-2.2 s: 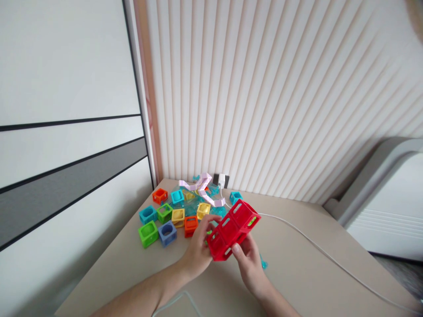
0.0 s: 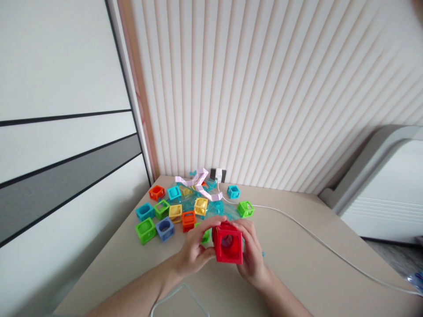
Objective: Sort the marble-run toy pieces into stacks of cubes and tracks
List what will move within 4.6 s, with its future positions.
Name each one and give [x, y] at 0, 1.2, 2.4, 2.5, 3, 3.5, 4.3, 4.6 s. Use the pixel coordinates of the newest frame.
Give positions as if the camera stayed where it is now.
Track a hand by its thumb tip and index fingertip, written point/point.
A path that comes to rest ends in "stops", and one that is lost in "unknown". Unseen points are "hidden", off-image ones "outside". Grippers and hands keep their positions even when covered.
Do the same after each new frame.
red cube stack: [228, 243] [217, 222] [230, 213] [230, 213] [225, 212] stops
left hand: [219, 250]/[219, 224] [214, 235]/[209, 211] [213, 221]/[214, 208] [216, 221]/[216, 208] stops
right hand: [229, 249]/[232, 226] [223, 240]/[231, 214] [231, 222]/[228, 207] [232, 220]/[228, 208] [231, 223]/[229, 204] [229, 224]/[232, 204] stops

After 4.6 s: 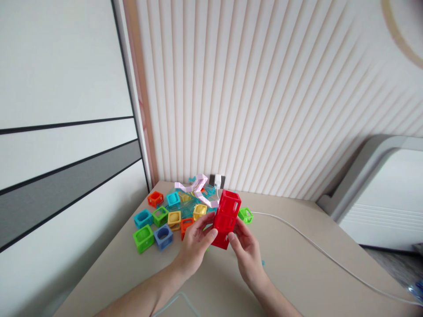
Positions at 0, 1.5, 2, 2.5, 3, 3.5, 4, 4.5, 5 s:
red cube stack: [226, 219] [299, 192] stops
right hand: [230, 233]/[232, 213] [295, 197]/[300, 196] [296, 197]/[299, 197] [295, 196]/[296, 191] [256, 225]/[249, 227] [256, 220]/[251, 218] [250, 222]/[246, 214] [251, 219]/[248, 212] [229, 198]/[231, 197]

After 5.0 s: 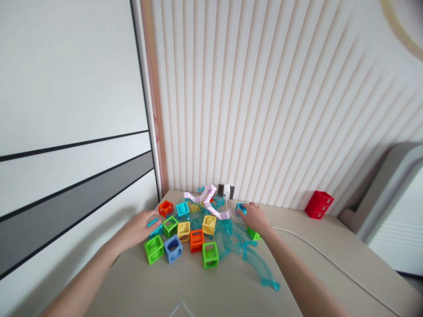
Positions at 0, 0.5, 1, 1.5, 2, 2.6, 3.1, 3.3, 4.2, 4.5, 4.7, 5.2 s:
turquoise cube: [241, 210] [248, 203] [256, 224] [251, 228] [251, 228] [249, 230] [248, 231] [248, 230] [253, 229] [254, 233] [253, 237] [250, 237]
turquoise cube: [155, 228] [154, 226] [155, 227] [155, 220] [157, 217] [160, 214] [159, 212] [158, 210] [218, 222] [230, 239] [231, 245] [229, 239]
left hand: [161, 221]/[161, 219] [159, 230]/[163, 222] [158, 227]/[165, 221] [154, 224]/[167, 217] [159, 223]/[163, 220] [158, 223]/[164, 218] [156, 224]/[166, 222] [157, 221]/[162, 228] [215, 231]/[226, 238] [231, 249]/[228, 230] [230, 254]/[230, 234] [226, 244]/[221, 219]
right hand: [239, 209]/[240, 208] [246, 205]/[247, 204] [256, 232]/[257, 230] [252, 235]/[252, 234] [252, 235]/[252, 233] [251, 238]/[250, 235] [250, 238]/[250, 235] [249, 238]/[249, 235] [255, 238]/[260, 224] [257, 244]/[262, 229] [257, 248]/[261, 234] [254, 251]/[257, 234]

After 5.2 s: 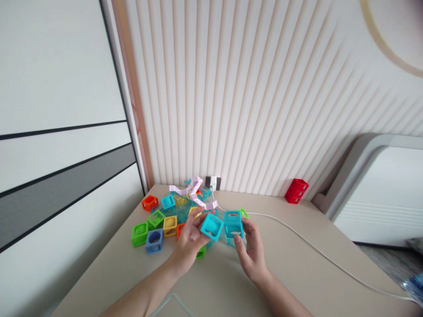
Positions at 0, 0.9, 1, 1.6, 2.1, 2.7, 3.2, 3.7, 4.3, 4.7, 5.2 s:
turquoise cube: [233, 224] [240, 233] [237, 236] [238, 231] [229, 229] [215, 221] [214, 225] [216, 225] [216, 225] [232, 227] [224, 228]
turquoise cube: [212, 227] [223, 254] [223, 257] [223, 248] [221, 248] [210, 240] [211, 244] [211, 244] [209, 242] [219, 238] [215, 243]
left hand: [208, 231]/[205, 209] [217, 246]/[224, 223] [218, 248]/[225, 225] [215, 240]/[225, 223] [219, 246]/[226, 226] [207, 231]/[211, 215] [207, 236]/[211, 220] [206, 236]/[210, 217] [207, 235]/[209, 218] [168, 196]/[171, 189] [170, 205]/[168, 201]
right hand: [236, 236]/[239, 220] [243, 237]/[231, 220] [240, 241]/[226, 226] [239, 234]/[227, 228] [240, 231]/[235, 218] [219, 237]/[219, 228] [219, 243]/[218, 234] [221, 244]/[227, 218] [214, 243]/[213, 231] [231, 244]/[233, 226] [225, 247]/[227, 229]

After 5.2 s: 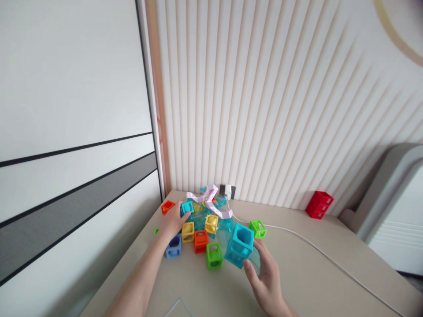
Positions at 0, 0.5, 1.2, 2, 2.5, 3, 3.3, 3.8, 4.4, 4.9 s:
turquoise cube: [243, 240] [241, 241] [238, 240] [243, 233] [264, 223] [253, 226] [252, 227] [247, 225] [240, 253] [237, 241]
turquoise cube: [235, 254] [234, 256] [234, 256] [236, 250] [252, 232] [240, 239] [240, 241] [238, 238] [237, 236] hidden
turquoise cube: [187, 209] [190, 208] [190, 209] [197, 208] [234, 254] [229, 251] [230, 254] [231, 247] [235, 228] hidden
left hand: [187, 212]/[184, 207] [189, 213]/[190, 203] [188, 215]/[194, 208] [200, 213]/[198, 206] [245, 283]/[236, 239] [242, 266]/[231, 235] [241, 264]/[233, 233] [233, 248]/[230, 233] [230, 250]/[232, 227] [233, 249]/[233, 235]
right hand: [245, 259]/[246, 240] [243, 260]/[243, 241] [242, 259]/[243, 241] [246, 250]/[246, 236] [264, 234]/[257, 230] [254, 239]/[248, 233] [254, 240]/[247, 233] [248, 245]/[244, 229] [244, 249]/[243, 238] [247, 249]/[248, 257]

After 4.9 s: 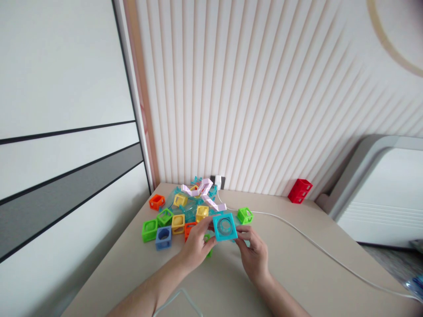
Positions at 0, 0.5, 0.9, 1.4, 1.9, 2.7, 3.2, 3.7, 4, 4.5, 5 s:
turquoise cube: [225, 227] [232, 235] [229, 235] [230, 234] [229, 229] [227, 205] [225, 207] [227, 208] stops
left hand: [221, 235]/[222, 222] [214, 234]/[219, 216] [214, 237]/[221, 219] [214, 238]/[222, 219] [219, 238]/[221, 222] [220, 231]/[218, 224] [221, 231]/[215, 232] [221, 232]/[217, 233] [221, 231]/[217, 234] [220, 231]/[216, 236] [217, 230]/[218, 228]
right hand: [234, 234]/[235, 241] [230, 235]/[229, 216] [231, 236]/[229, 221] [230, 237]/[227, 219] [230, 239]/[226, 223] [234, 228]/[229, 222] [230, 232]/[225, 222] [230, 234]/[227, 224] [230, 234]/[229, 221] [229, 235]/[229, 223] [230, 234]/[233, 224]

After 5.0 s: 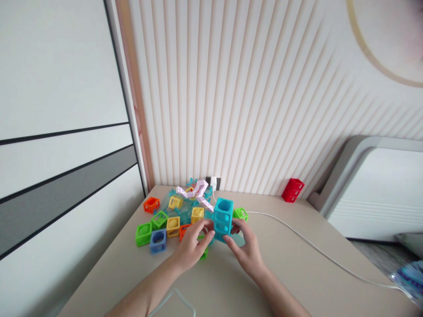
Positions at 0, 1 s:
turquoise cube: [223, 210] [310, 199]
turquoise cube: [222, 225] [304, 206]
turquoise cube: [221, 236] [299, 212]
left hand: [213, 231]/[213, 229] [213, 239]/[217, 242]
right hand: [226, 234]/[228, 225] [299, 208]/[303, 212]

